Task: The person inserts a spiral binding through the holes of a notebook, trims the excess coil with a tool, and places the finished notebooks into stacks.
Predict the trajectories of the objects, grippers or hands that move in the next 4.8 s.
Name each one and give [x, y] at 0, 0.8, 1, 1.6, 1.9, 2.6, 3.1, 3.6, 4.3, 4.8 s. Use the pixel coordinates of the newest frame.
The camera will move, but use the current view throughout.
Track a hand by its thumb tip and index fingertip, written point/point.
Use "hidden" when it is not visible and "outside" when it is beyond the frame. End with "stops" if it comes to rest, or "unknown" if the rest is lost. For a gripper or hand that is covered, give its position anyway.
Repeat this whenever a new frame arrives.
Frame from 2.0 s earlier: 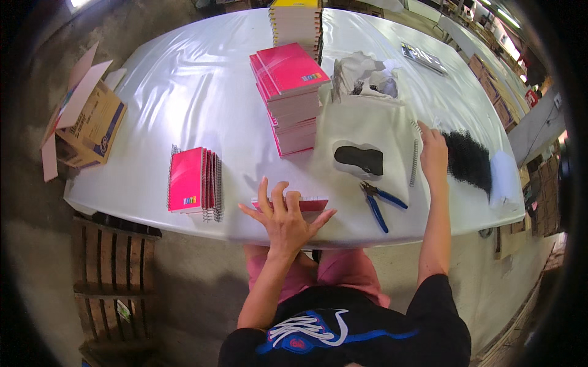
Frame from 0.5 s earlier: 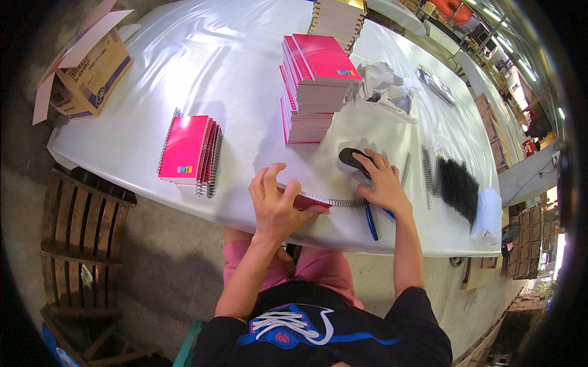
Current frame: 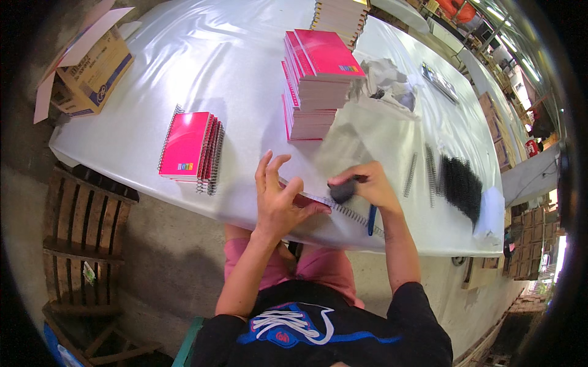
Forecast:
pink notebook: [305, 199] [294, 193] [295, 195] [315, 203] [305, 198] [288, 172] [280, 169] [231, 210] [183, 144] [180, 147]
black spiral coil: [354, 216] [342, 213] [336, 207] [319, 198] [307, 185] [296, 169] [294, 166] [232, 195] [201, 147] [198, 150]
black rubber pad: [345, 189] [320, 195] [313, 192] [306, 170] [336, 150] stops
blue-handled cutting pliers: [372, 217] [372, 217] [372, 217] [372, 217] [377, 198] [313, 217] [295, 229] [359, 207] stops
left hand: [324, 209]/[295, 191] [317, 206]/[290, 179] [316, 204]/[285, 175] [314, 202]/[281, 173] [291, 184]/[282, 182] [281, 192]/[277, 179] [276, 193]/[271, 184] [223, 203]/[185, 177] [156, 159]/[169, 143] [150, 164]/[168, 144]
right hand: [342, 196]/[334, 191] [329, 189]/[320, 179] [321, 180]/[312, 172] [319, 172]/[311, 162] [367, 198]/[395, 178] [303, 236]/[307, 208] [308, 238]/[307, 209] [288, 212]/[281, 167] [206, 130]/[202, 114] [209, 100]/[207, 106]

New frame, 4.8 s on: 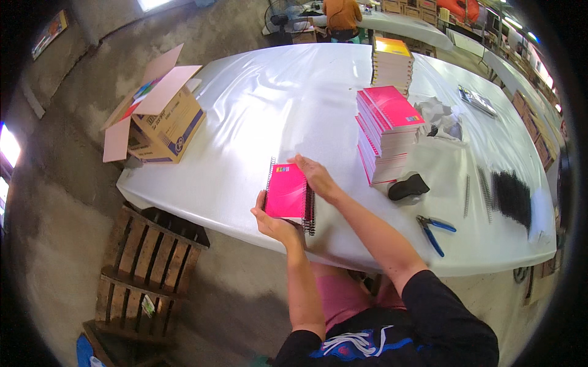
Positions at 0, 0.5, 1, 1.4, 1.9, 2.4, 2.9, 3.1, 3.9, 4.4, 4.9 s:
pink notebook: [393, 106] [393, 106] [393, 106] [403, 100] [383, 222] [377, 225] [378, 223] [379, 223] [382, 224] [390, 229] [388, 235]
black spiral coil: [306, 194] [317, 188] stops
black spiral coil: [467, 195] [467, 195] [467, 195] [467, 195] [472, 200] [425, 223] [423, 216] [419, 224] [418, 227] [429, 246] [423, 243]
black rubber pad: [408, 188] [408, 188] [408, 188] [408, 188] [408, 188] [408, 188] [408, 188] [408, 188] [408, 188] [410, 188] [416, 225]
left hand: [256, 205]/[269, 188] [244, 211]/[262, 187] [234, 220]/[251, 194] [295, 216]/[267, 185] [387, 217]/[391, 212] [406, 229]/[391, 220] [407, 225]/[393, 218] [408, 226]/[394, 217] [406, 232]/[394, 212] [403, 237]/[388, 219] [401, 242]/[386, 224]
right hand: [307, 150]/[301, 155] [335, 156]/[328, 148] [330, 153]/[347, 129] [421, 102]/[425, 103] [472, 183]/[480, 178] [432, 223]/[427, 212] [426, 218]/[417, 213] [422, 224]/[413, 220] [412, 236]/[414, 217] [426, 204]/[417, 191] [421, 230]/[411, 226]

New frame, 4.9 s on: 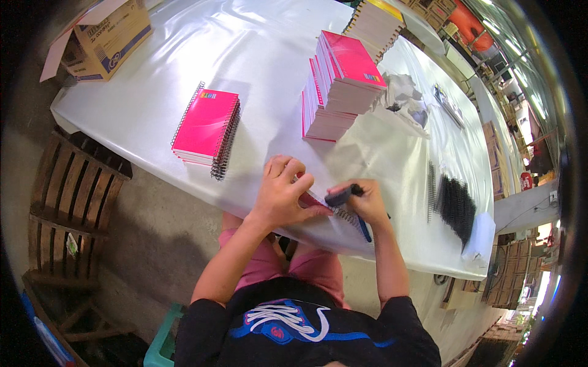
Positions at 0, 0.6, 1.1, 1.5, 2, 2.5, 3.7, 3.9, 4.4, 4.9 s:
pink notebook: [307, 198] [312, 192] [317, 192] [321, 199] [310, 193] [307, 167] [297, 168] [277, 167] [210, 113] [206, 120]
black spiral coil: [347, 217] [354, 224] [333, 195] [331, 197] [318, 180] [316, 165] [304, 165] [278, 148] [186, 102] [191, 104]
black rubber pad: [343, 195] [345, 201] [331, 171] [311, 169] [383, 166] stops
blue-handled cutting pliers: [363, 226] [363, 226] [363, 226] [363, 226] [363, 226] [347, 212] [331, 219] [366, 201] [377, 204] [377, 204]
left hand: [320, 210]/[307, 185] [330, 208]/[311, 181] [324, 197]/[296, 162] [324, 199]/[291, 158] [303, 180]/[289, 173] [297, 181]/[285, 176] [288, 188]/[267, 181] [229, 185]/[203, 166] [180, 133]/[175, 124] [170, 135]/[183, 121]
right hand: [347, 203]/[337, 195] [344, 191]/[336, 180] [334, 183]/[327, 170] [317, 175]/[309, 166] [388, 184]/[403, 162] [333, 228]/[343, 201] [333, 233]/[330, 206] [358, 209]/[368, 191] [223, 90]/[226, 77] [226, 94]/[229, 78]

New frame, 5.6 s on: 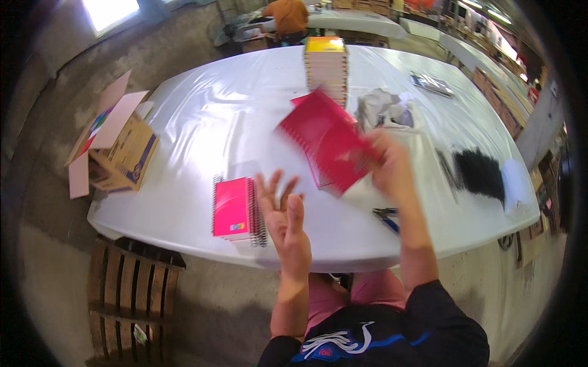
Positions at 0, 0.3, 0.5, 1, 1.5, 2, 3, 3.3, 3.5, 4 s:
pink notebook: [327, 140] [330, 226] [336, 236] [331, 233] [329, 233] [333, 231] [343, 241] [343, 237] [343, 236] [339, 231]
black spiral coil: hidden [446, 161] [444, 162] [401, 203] [368, 229] [371, 233] [386, 243] [383, 238] stops
black rubber pad: [392, 178] [392, 178] [392, 178] [392, 178] [392, 178] [392, 178] [368, 226] [387, 223] [371, 217] [370, 227]
left hand: [288, 198]/[273, 182] [319, 229]/[329, 220] [338, 238]/[336, 228] [354, 233]/[338, 229] [355, 235]/[342, 228] [360, 236]/[344, 224] [358, 242]/[337, 232] [359, 242]/[338, 231] [355, 238]/[335, 229] [354, 235]/[318, 215]
right hand: [347, 156]/[355, 150] [424, 169]/[434, 155] [445, 174]/[448, 163] [401, 205]/[393, 196] [366, 226]/[360, 227] [366, 230]/[361, 228] [376, 223]/[364, 217] [374, 228]/[363, 226] [368, 219]/[356, 216] [357, 219]/[345, 215]

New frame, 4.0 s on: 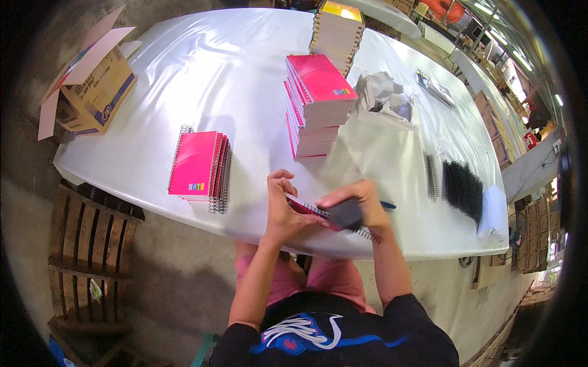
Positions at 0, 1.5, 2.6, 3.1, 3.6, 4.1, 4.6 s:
pink notebook: [311, 211] [316, 184] [248, 225] [198, 156] [209, 161] [193, 163] [193, 163]
pink notebook: [322, 78] [322, 78] [322, 78] [322, 78] [322, 78] [322, 78] [341, 71]
black spiral coil: [354, 228] [321, 186] [267, 218] [220, 160] [232, 162] [212, 168] [212, 168]
black rubber pad: [345, 214] [367, 170] stops
blue-handled cutting pliers: [386, 206] [338, 227] [353, 225] stops
left hand: [326, 219]/[291, 189] [307, 205]/[303, 192] [235, 227]/[211, 207] [175, 176]/[175, 163] [168, 178]/[186, 161] [133, 220]/[135, 199] [239, 168]/[215, 137]
right hand: [332, 202]/[321, 195] [334, 247]/[350, 208] [290, 235]/[288, 189] [207, 147]/[220, 114] [229, 114]/[218, 125] [299, 84]/[322, 58] [346, 86]/[363, 81]

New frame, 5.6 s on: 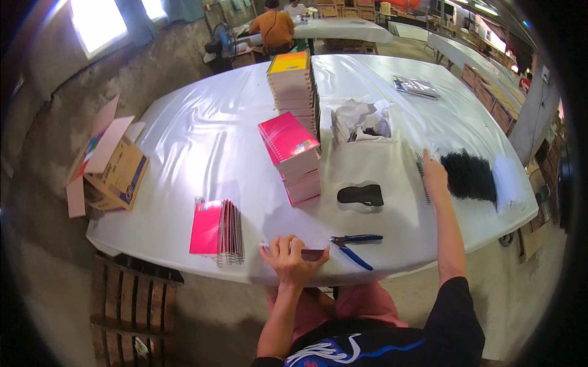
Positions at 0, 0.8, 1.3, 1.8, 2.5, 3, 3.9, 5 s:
pink notebook: [302, 253] [296, 247] [296, 247] [300, 248] [308, 254] [305, 252] [282, 245] [290, 228]
black spiral coil: [423, 174] [343, 237] [348, 239] [338, 240] [367, 259] [351, 254] [325, 246] [309, 222]
black rubber pad: [360, 195] [360, 195] [360, 195] [360, 195] [338, 239] [344, 239] [303, 246] [351, 197]
blue-handled cutting pliers: [352, 247] [352, 247] [352, 247] [352, 247] [352, 247] [352, 247] [352, 247] [329, 260]
left hand: [326, 248]/[303, 245] [330, 246]/[308, 243] [330, 246]/[309, 241] [327, 251]/[309, 240] [327, 256]/[304, 248] [323, 255]/[300, 246] [320, 249]/[282, 233] [305, 244]/[296, 240]
right hand: [430, 169]/[425, 149] [337, 243]/[331, 236] [339, 245]/[333, 239] [342, 247]/[337, 236] [344, 243]/[330, 238] [334, 244]/[322, 241] [308, 233]/[296, 229] [330, 277]/[328, 253]

